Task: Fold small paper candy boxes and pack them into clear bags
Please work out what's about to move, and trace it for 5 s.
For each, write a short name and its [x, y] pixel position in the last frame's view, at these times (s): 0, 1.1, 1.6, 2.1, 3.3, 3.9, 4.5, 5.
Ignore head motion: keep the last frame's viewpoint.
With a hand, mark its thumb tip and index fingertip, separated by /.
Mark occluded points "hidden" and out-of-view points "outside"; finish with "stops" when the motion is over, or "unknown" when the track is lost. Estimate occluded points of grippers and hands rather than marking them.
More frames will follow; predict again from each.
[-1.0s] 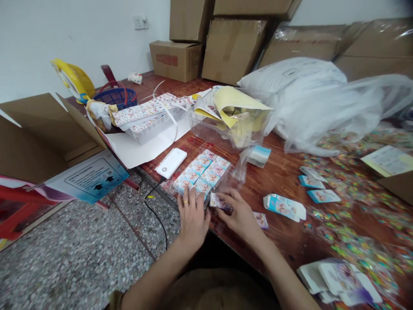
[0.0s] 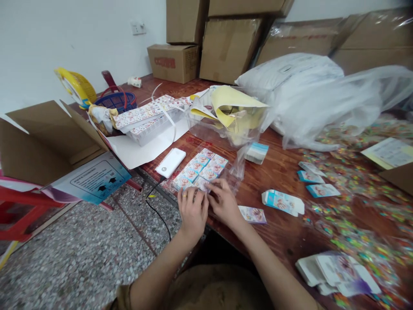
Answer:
clear bag of candy boxes: [201, 172] [203, 183] [204, 186] [204, 185] [206, 188] [205, 186] [207, 195] [211, 203]
clear adhesive backing strip: hidden hidden hidden [204, 232] [308, 232] hidden hidden hidden
left hand: [204, 196]/[205, 195] [194, 217]/[187, 208] [202, 225]/[203, 240] [204, 230]/[201, 241] [191, 223]/[185, 234] [191, 222]/[201, 216] [182, 226]/[183, 229] [181, 227]/[179, 228]
right hand: [209, 193]/[203, 186] [250, 207]/[239, 202] [205, 238]/[204, 237] [203, 242]/[205, 240] [221, 254]/[221, 258] [250, 217]/[236, 203] [248, 218]/[237, 217] [253, 223]/[246, 226]

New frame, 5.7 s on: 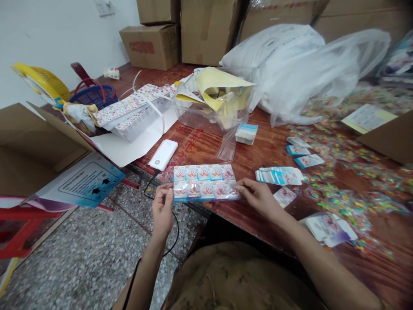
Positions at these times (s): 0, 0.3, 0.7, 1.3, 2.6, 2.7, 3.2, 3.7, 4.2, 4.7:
clear bag of candy boxes: [205, 183] [205, 181] [206, 180] [201, 180] [207, 183] [208, 181] [206, 179] [215, 175] [216, 178] [212, 179]
left hand: [170, 190]/[172, 196] [172, 187]/[170, 193] [173, 185]/[173, 193] [167, 180]/[169, 176] [194, 169]/[199, 165] [193, 168]/[198, 163] [185, 183]/[179, 167] [184, 183]/[166, 163] [199, 185]/[191, 166] [200, 186]/[192, 169]
right hand: [235, 186]/[237, 193] [236, 185]/[236, 190] [238, 177]/[235, 175] [210, 176]/[206, 175] [205, 173]/[203, 172] [214, 164]/[211, 165] [233, 178]/[234, 169] [243, 187]/[252, 169] [244, 164]/[252, 131] [200, 167]/[206, 139]

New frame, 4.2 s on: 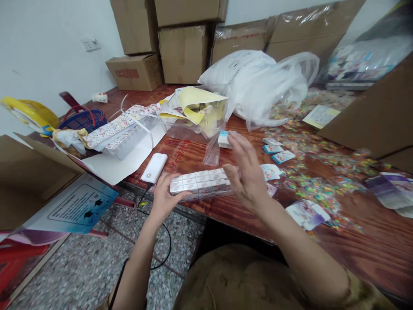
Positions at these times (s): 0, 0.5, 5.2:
clear bag of candy boxes: [203, 183] [200, 185] [230, 187]
yellow-backed label sheet: [200, 101] [200, 101] [289, 126]
left hand: [189, 191]/[180, 175] [190, 193]/[182, 178] [339, 150]/[334, 150]
right hand: [220, 166]/[221, 140] [187, 174]/[190, 150] unknown

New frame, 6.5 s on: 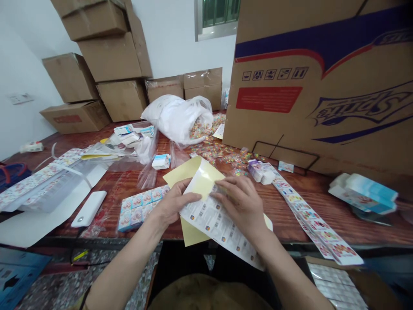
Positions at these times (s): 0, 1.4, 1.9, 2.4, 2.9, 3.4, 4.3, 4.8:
yellow-backed label sheet: [216, 215] [219, 218] [206, 174] [131, 151] stops
white label sticker: hidden [218, 209] [218, 202] [217, 197] [167, 196] [148, 200] [144, 202] [146, 205]
left hand: [204, 197]/[206, 184] [207, 194]/[210, 191] [167, 146]/[169, 145] [115, 143]/[114, 146] [144, 193]/[145, 193] [144, 198]/[140, 204] [144, 207]/[140, 206] [148, 211]/[148, 210]
right hand: [219, 192]/[217, 186] [221, 201]/[223, 205] unknown

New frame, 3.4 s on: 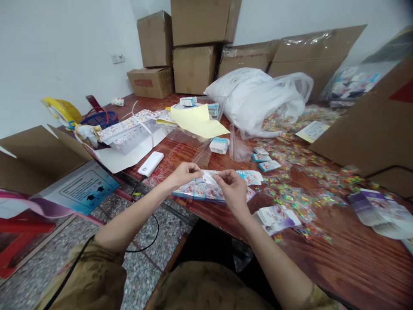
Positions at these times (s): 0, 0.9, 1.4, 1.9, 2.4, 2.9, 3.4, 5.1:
clear bag of candy boxes: [203, 189] [203, 189] [203, 189] [203, 189] [203, 189] [203, 189] [203, 189] [281, 227]
left hand: [207, 173]/[200, 177] [201, 181]/[196, 178] [209, 188]/[208, 186] [206, 167]/[203, 173] [187, 186]/[194, 175] [193, 193]/[204, 187] [200, 196]/[204, 187] [227, 230]/[213, 196]
right hand: [213, 174]/[219, 178] [206, 179]/[207, 181] [209, 185]/[210, 187] [214, 172]/[214, 173] [211, 179]/[213, 183] [209, 180]/[209, 182] [207, 185]/[206, 177] [332, 249]/[342, 236]

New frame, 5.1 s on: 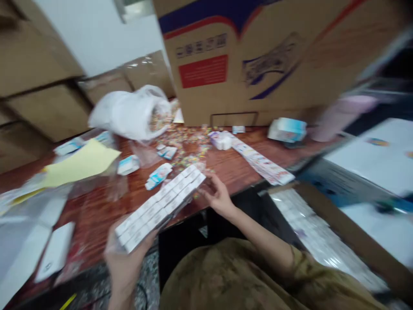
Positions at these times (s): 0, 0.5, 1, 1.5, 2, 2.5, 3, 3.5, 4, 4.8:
clear bag of candy boxes: [161, 208] [233, 201] [296, 195] outside [393, 294] [360, 259] [318, 214] [306, 205] [294, 200] [293, 200]
right hand: [196, 189]/[198, 177] [288, 214]/[319, 176] [303, 217]/[303, 198] outside [401, 283]/outside [373, 253]/[390, 269] [325, 211]/[338, 219] [315, 202]/[321, 205] [304, 205]/[310, 208] [310, 241]/[317, 242]

